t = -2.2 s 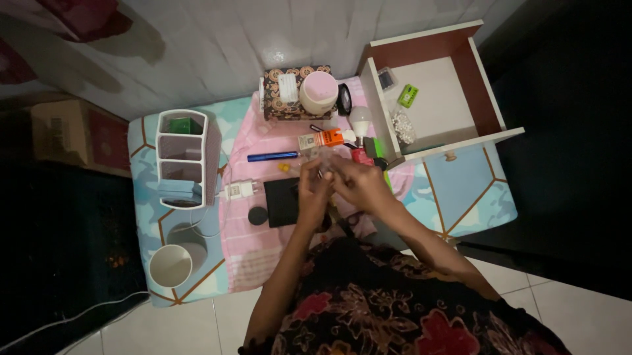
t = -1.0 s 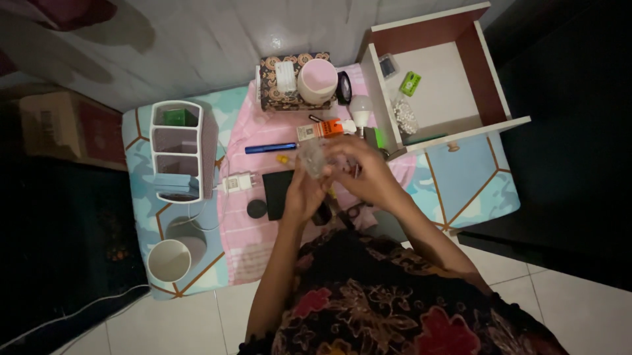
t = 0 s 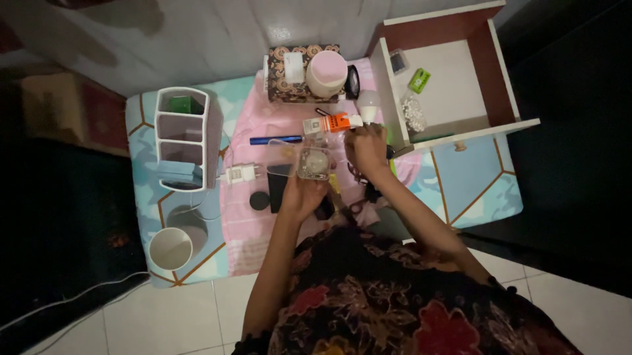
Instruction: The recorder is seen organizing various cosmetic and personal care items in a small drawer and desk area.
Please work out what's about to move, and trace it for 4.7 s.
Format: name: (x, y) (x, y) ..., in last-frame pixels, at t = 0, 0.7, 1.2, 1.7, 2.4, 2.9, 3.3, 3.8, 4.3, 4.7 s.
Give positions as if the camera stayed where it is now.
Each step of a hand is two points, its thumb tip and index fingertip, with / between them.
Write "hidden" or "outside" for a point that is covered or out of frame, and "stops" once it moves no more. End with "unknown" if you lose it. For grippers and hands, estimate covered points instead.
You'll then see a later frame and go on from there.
left hand: (296, 157)/(317, 147) (300, 158)/(312, 143) (302, 160)/(316, 148) (305, 165)/(317, 148) (306, 165)/(317, 148) (293, 161)/(306, 150) (291, 163)/(298, 148) (286, 164)/(295, 147) (296, 164)/(309, 152) (303, 165)/(315, 152)
right hand: (349, 142)/(350, 144) (344, 154)/(348, 138) (352, 145)/(356, 144) (328, 174)/(329, 164) (320, 181)/(322, 173) (362, 143)/(359, 140) (350, 160)/(353, 159) (348, 162)/(351, 159) (342, 162)/(341, 153) (317, 176)/(317, 168)

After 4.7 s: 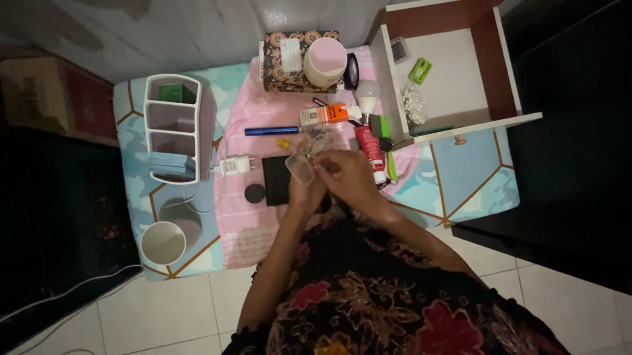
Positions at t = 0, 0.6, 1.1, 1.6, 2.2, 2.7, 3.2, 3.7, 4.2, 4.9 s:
clear plastic hinged box: (309, 158) (310, 157) (301, 155) (302, 156) (306, 155) (310, 160) (278, 150) (269, 150) (271, 151) (285, 153)
left hand: (303, 155)/(315, 142) (301, 154)/(311, 141) (289, 155)/(299, 140) (290, 155)/(295, 139) (293, 155)/(304, 140) (304, 156)/(310, 139) (262, 152)/(269, 137) (253, 153)/(259, 135) (254, 153)/(263, 133) (266, 155)/(278, 138)
right hand: (317, 167)/(318, 159) (344, 154)/(340, 143) (351, 151)/(352, 149) (347, 148)/(350, 146) (351, 140)/(350, 136) (319, 164)/(319, 156) (380, 132)/(376, 127) (360, 140)/(357, 137) (348, 150)/(349, 148) (349, 148)/(349, 144)

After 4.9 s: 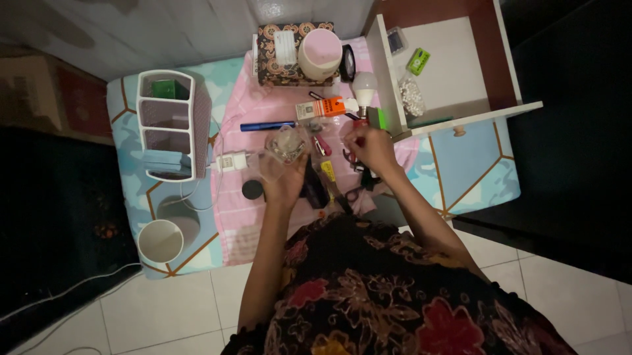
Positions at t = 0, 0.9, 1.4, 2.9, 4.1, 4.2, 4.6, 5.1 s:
clear plastic hinged box: (282, 149) (304, 154) (296, 152) (302, 158) (295, 153) (296, 154) (296, 154) (300, 158)
left hand: (263, 151)/(275, 134) (295, 153)/(302, 136) (282, 153)/(292, 138) (294, 153)/(301, 138) (282, 152)/(287, 135) (282, 152)/(288, 135) (284, 153)/(290, 136) (293, 153)/(302, 140)
right hand: (348, 143)/(347, 139) (312, 167)/(312, 160) (355, 132)/(354, 128) (314, 158)/(312, 149) (336, 148)/(341, 148) (335, 147)/(341, 148) (338, 135)/(344, 136) (317, 155)/(315, 150)

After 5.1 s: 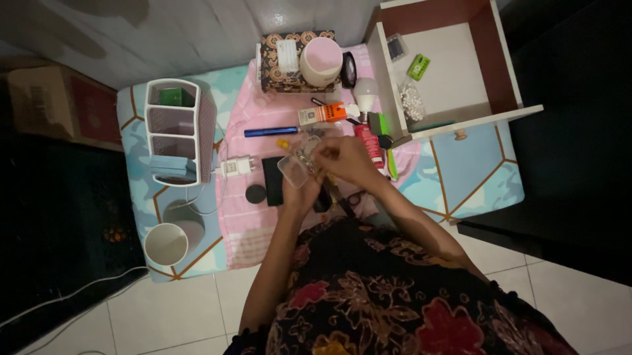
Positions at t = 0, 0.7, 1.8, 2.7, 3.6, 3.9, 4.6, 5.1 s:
clear plastic hinged box: (301, 161) (303, 161) (326, 165) (342, 168) stops
orange and white carton: (325, 113) (325, 113) (325, 113) (325, 113) (324, 116) (332, 124) (326, 144) (321, 159)
left hand: (294, 156)/(303, 143) (302, 162)/(304, 144) (323, 169)/(316, 149) (295, 158)/(291, 146) (292, 160)/(289, 147) (313, 162)/(301, 144) (330, 163)/(321, 131) (320, 163)/(304, 145)
right hand: (317, 157)/(315, 153) (300, 186)/(303, 162) (339, 162)/(338, 159) (349, 157)/(354, 153) (348, 122)/(350, 117) (355, 122)/(354, 118) (349, 150)/(348, 140) (348, 163)/(349, 158)

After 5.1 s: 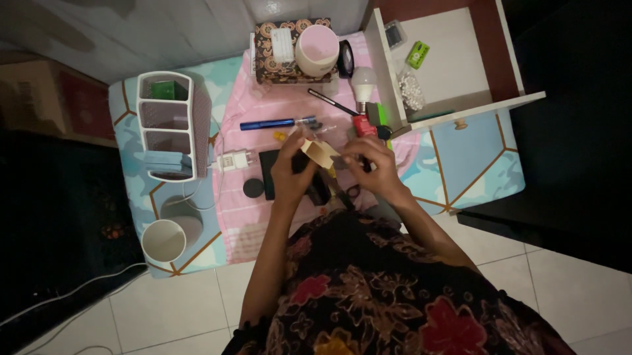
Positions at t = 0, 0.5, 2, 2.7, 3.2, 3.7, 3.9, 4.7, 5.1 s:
orange and white carton: (318, 153) (312, 152) (306, 146) (302, 145) (316, 150) (324, 151) (327, 148) (331, 125) (336, 121)
white tube with red mark: hidden hidden hidden hidden (360, 136) (348, 145) (345, 144) hidden hidden
left hand: (317, 157)/(301, 138) (316, 156)/(294, 137) (313, 158)/(287, 134) (311, 158)/(285, 133) (315, 160)/(298, 140) (328, 165)/(312, 145) (330, 165)/(314, 145) (333, 144)/(313, 114) (339, 137)/(330, 109)
right hand: (346, 156)/(347, 151) (350, 154)/(344, 149) (321, 191)/(326, 180) (320, 194)/(329, 183) (365, 139)/(368, 133) (353, 147)/(359, 141) (340, 149)/(348, 142) (352, 149)/(362, 121) (365, 142)/(369, 121)

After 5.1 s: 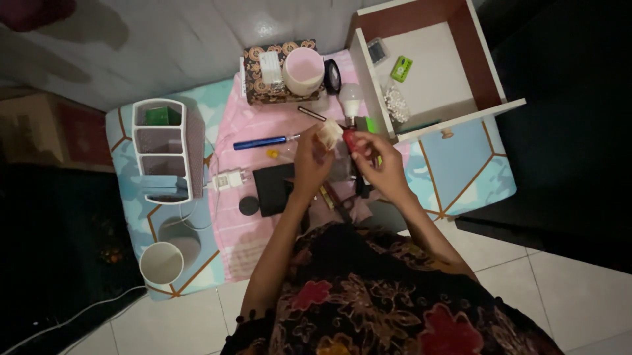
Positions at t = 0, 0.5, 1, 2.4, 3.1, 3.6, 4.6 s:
orange and white carton: (327, 136) (319, 134) (314, 130) hidden hidden hidden hidden
bag of cotton swabs: (396, 105) (396, 105) (395, 98) (357, 126) (365, 111) stops
small clear case with dark contents: (376, 51) (376, 51) (376, 51) (376, 51) (392, 42) (365, 101) (335, 113)
left hand: (331, 152)/(321, 125) (328, 142)/(315, 120) (322, 139)/(309, 117) (363, 129)/(356, 106) (336, 117)/(326, 92) (334, 119)/(326, 99) (333, 118)/(324, 99)
right hand: (355, 155)/(357, 134) (390, 122)/(402, 94) (401, 106)/(402, 98) (387, 87)/(389, 73) (385, 52)/(396, 36) (364, 115)/(367, 94) (405, 67)/(405, 53)

